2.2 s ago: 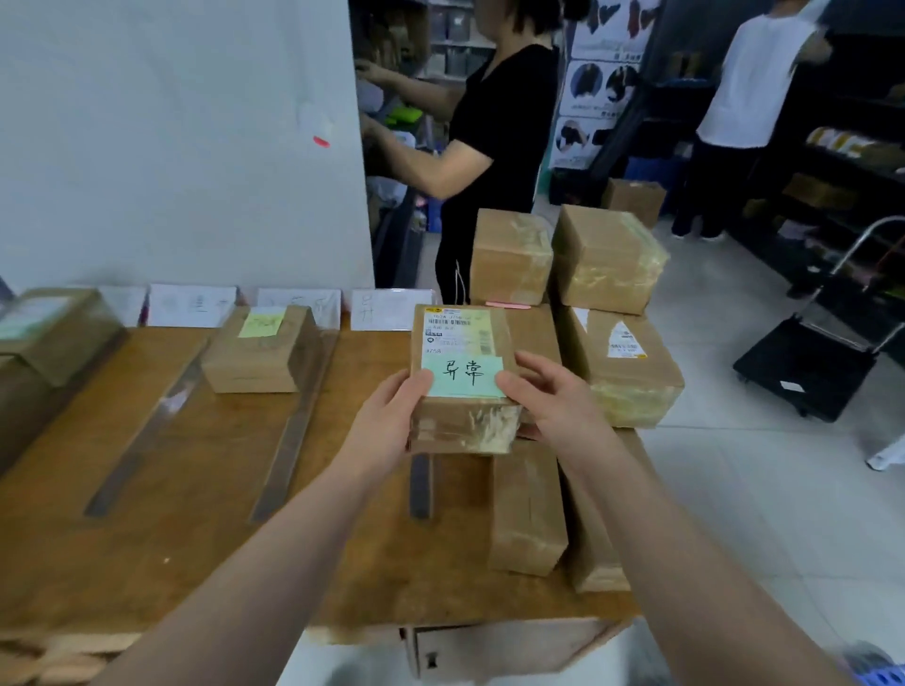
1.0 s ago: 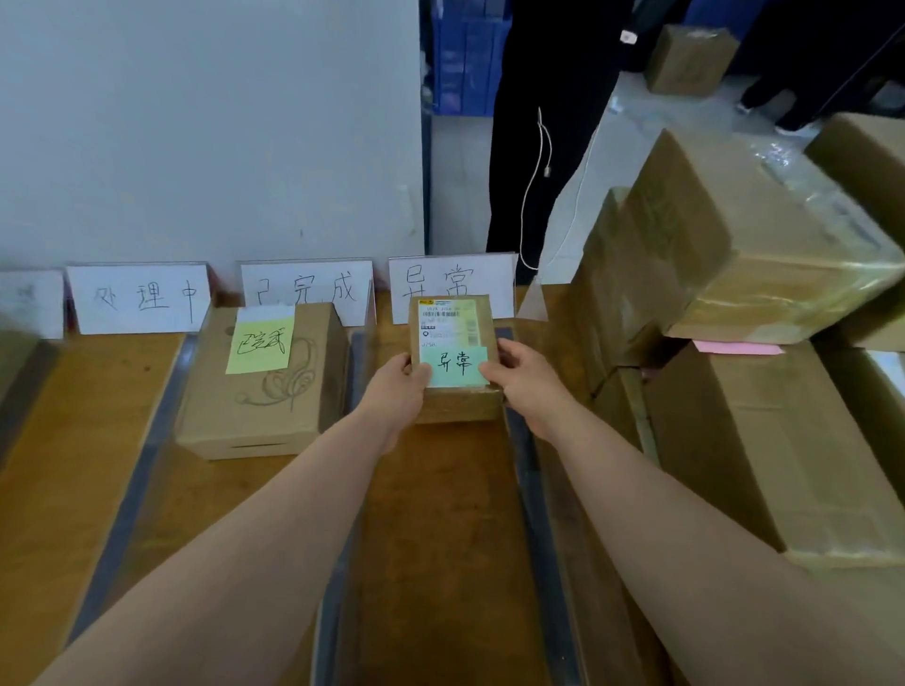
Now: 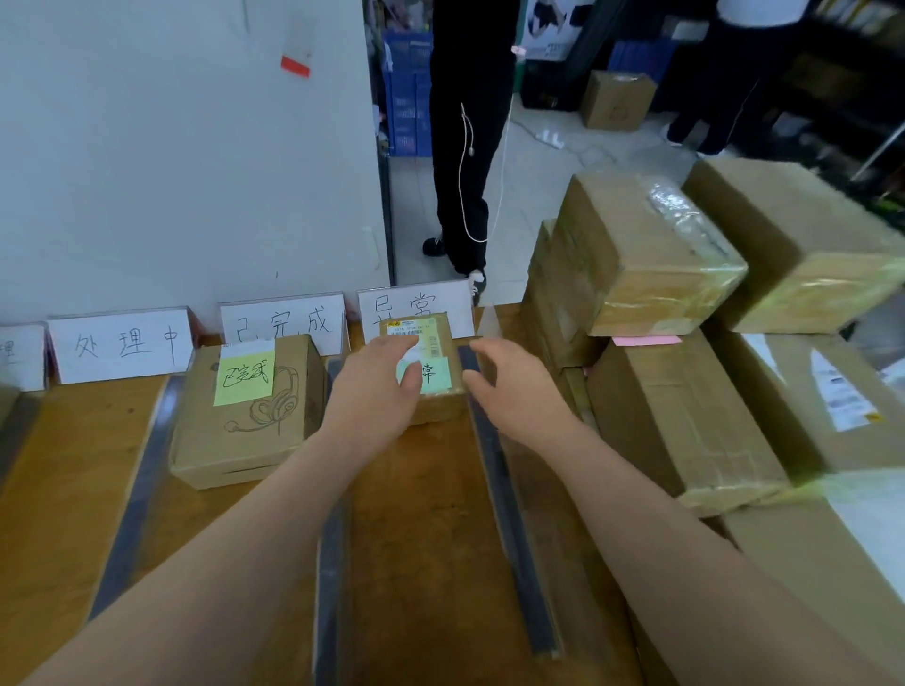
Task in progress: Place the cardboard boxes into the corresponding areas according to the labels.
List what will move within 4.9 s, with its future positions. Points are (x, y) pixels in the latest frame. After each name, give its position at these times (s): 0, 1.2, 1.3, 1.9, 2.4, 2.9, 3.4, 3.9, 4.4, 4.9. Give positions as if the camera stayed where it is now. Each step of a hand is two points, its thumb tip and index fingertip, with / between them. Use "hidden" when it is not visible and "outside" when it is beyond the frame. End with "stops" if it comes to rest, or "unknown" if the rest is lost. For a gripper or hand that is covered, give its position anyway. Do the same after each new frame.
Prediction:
taped cardboard box with pink 待处理 note: (648, 257) (643, 252) (657, 254) (642, 281) (667, 218) (598, 289) (358, 359) (6, 509) outside outside
left hand: (417, 358)/(412, 329) (699, 229)/(621, 231) (719, 215)/(617, 244) (689, 226)/(705, 268) (650, 282)/(685, 283) (587, 310)/(591, 307) (256, 427)/(316, 429) outside outside outside
right hand: (467, 367)/(466, 342) (751, 274)/(730, 240) (770, 255)/(751, 215) (826, 254)/(816, 217) (814, 262)/(768, 257) (729, 290)/(688, 275) (402, 364)/(410, 305) outside outside outside

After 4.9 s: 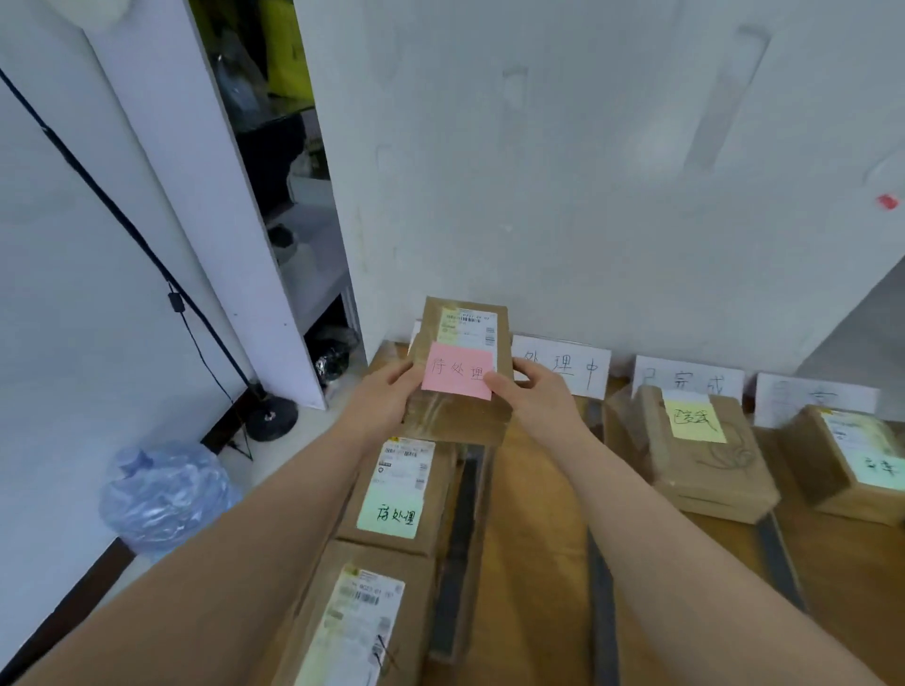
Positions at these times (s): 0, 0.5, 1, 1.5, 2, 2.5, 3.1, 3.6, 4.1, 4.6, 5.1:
taped cardboard box with pink 待处理 note: (460, 371) (436, 359) (435, 353) (426, 352) stops
left hand: (430, 362)/(444, 363) (395, 353)/(407, 348) (391, 338)/(400, 342) (504, 373)/(507, 350) outside outside outside outside outside outside outside
right hand: (487, 369)/(499, 353) (444, 359)/(459, 340) (453, 352)/(478, 339) (588, 409)/(606, 399) outside outside outside outside outside outside outside

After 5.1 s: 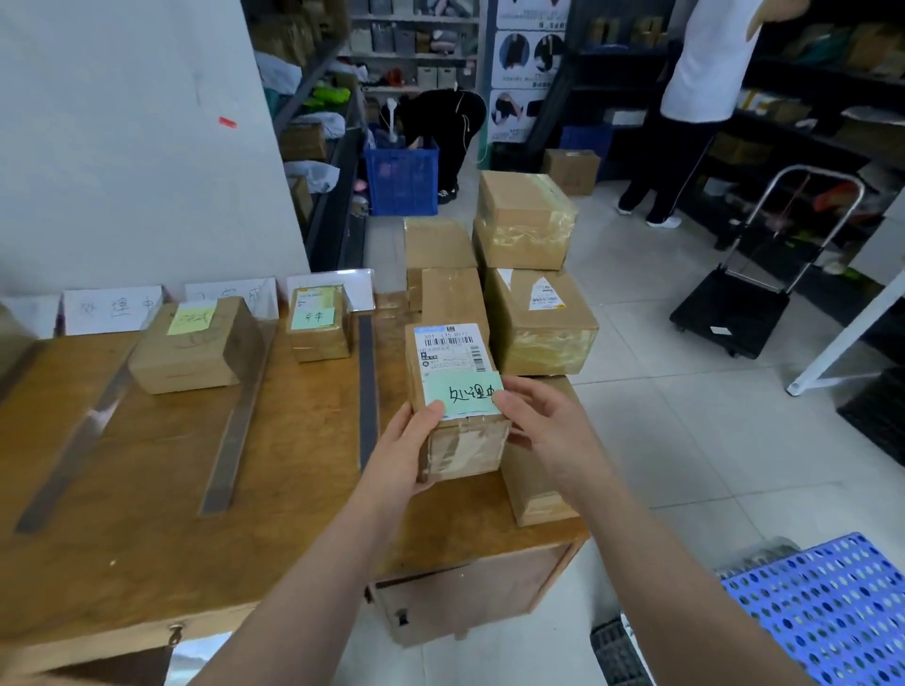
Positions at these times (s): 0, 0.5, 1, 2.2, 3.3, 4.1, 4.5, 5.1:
narrow cardboard box with green 处理中 note: (455, 399) (278, 359) (94, 342) (91, 345) (82, 340) stops
left hand: (443, 405)/(439, 403) (209, 352)/(244, 360) outside/(36, 336) (24, 334)/(41, 330) (38, 302)/(69, 289) (414, 461)/(429, 421) (500, 446)/(499, 413) (557, 475)/(502, 435)
right hand: (495, 393)/(492, 379) (279, 348)/(291, 337) (46, 325)/(77, 318) (61, 333)/(79, 327) (96, 324)/(129, 300) (515, 497)/(546, 469) (579, 460)/(602, 450) (602, 486)/(576, 469)

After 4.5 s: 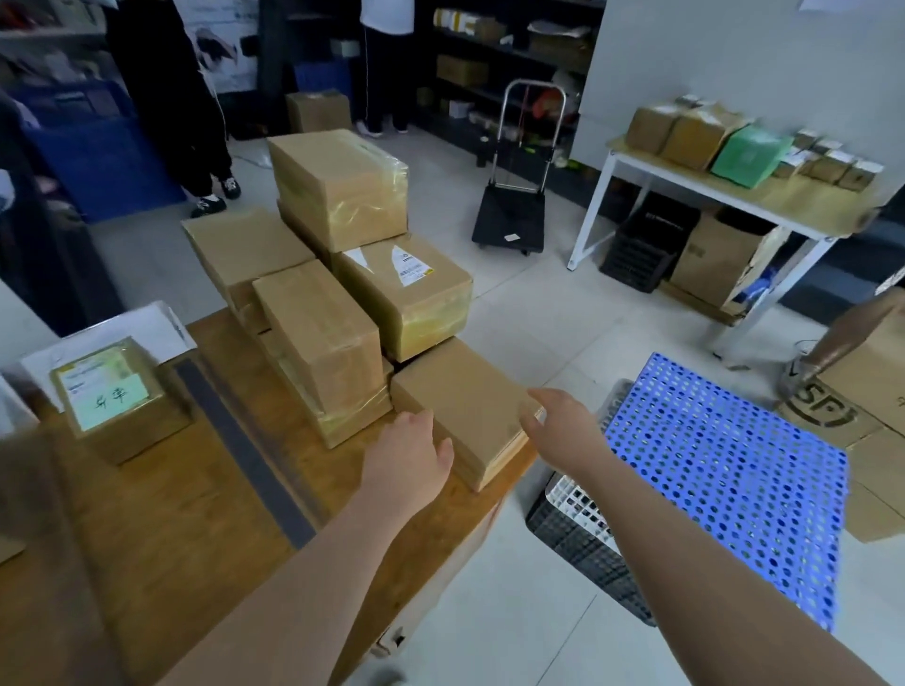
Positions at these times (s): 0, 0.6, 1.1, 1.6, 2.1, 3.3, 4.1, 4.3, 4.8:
cardboard box with green 已完成 note: (464, 409) (466, 432) (482, 449) (477, 474) (468, 443) outside outside outside outside
left hand: (450, 436)/(427, 403) (506, 433)/(434, 421) (510, 431)/(485, 450) (485, 480)/(436, 482) (491, 467)/(433, 461) outside outside outside outside
right hand: (521, 411)/(529, 391) (535, 420)/(511, 417) (541, 429)/(529, 409) (525, 480)/(518, 467) (519, 422)/(511, 396) outside outside outside outside

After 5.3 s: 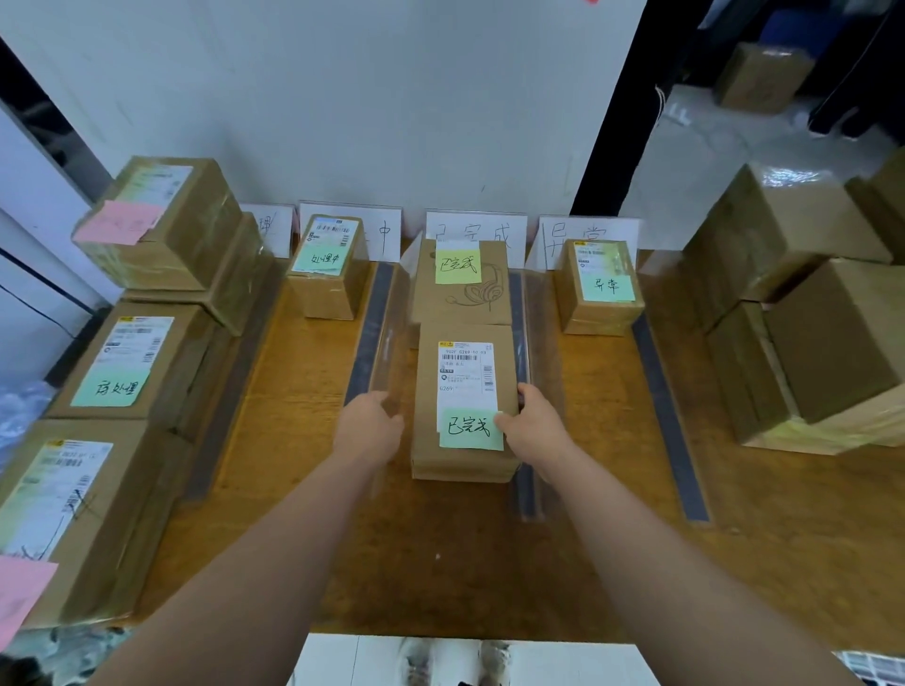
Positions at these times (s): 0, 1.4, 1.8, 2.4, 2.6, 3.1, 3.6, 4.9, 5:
cardboard box with green 已完成 note: (464, 400) (459, 399) (459, 398) (459, 397) (452, 380) stops
left hand: (397, 414)/(386, 387) (371, 417)/(362, 370) (382, 420)/(360, 376) (386, 396)/(351, 355) (401, 369)/(366, 322) (628, 348)/(611, 297) outside outside outside
right hand: (502, 415)/(509, 388) (493, 410)/(499, 391) (489, 408)/(501, 388) (491, 401)/(516, 378) (503, 384)/(535, 347) (744, 387)/(777, 345) outside outside outside

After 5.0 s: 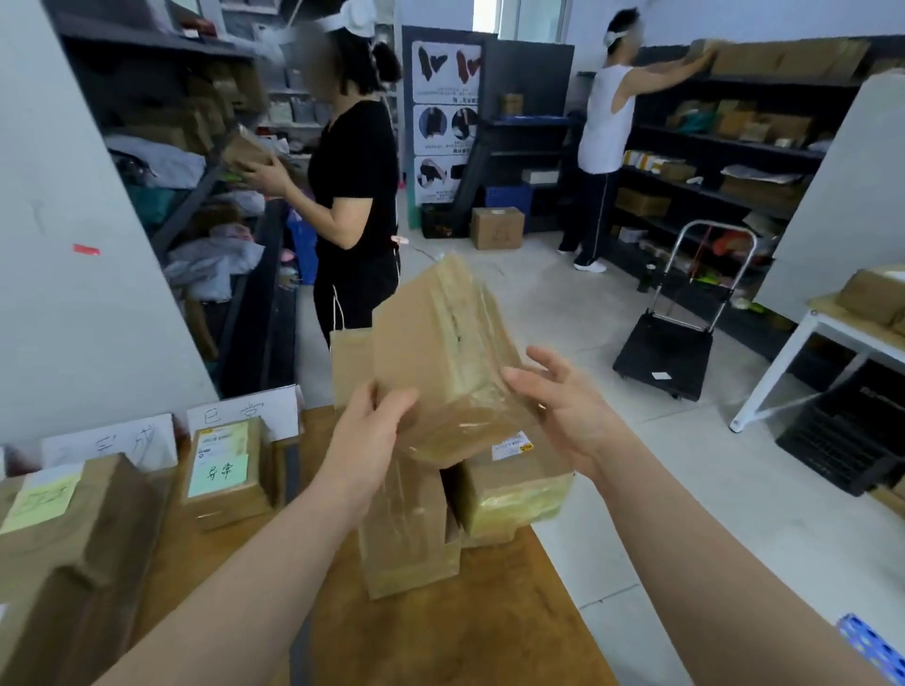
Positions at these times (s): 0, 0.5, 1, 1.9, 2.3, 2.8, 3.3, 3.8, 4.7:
large yellow-taped cardboard box with green 处理中 note: (445, 361) (425, 526) (412, 601) outside outside outside outside outside outside
left hand: (415, 379)/(389, 369) (362, 582)/(419, 557) outside/(288, 631) outside outside outside outside outside outside
right hand: (498, 378)/(519, 352) (521, 514)/(502, 496) (502, 580)/(482, 579) outside outside outside outside outside outside

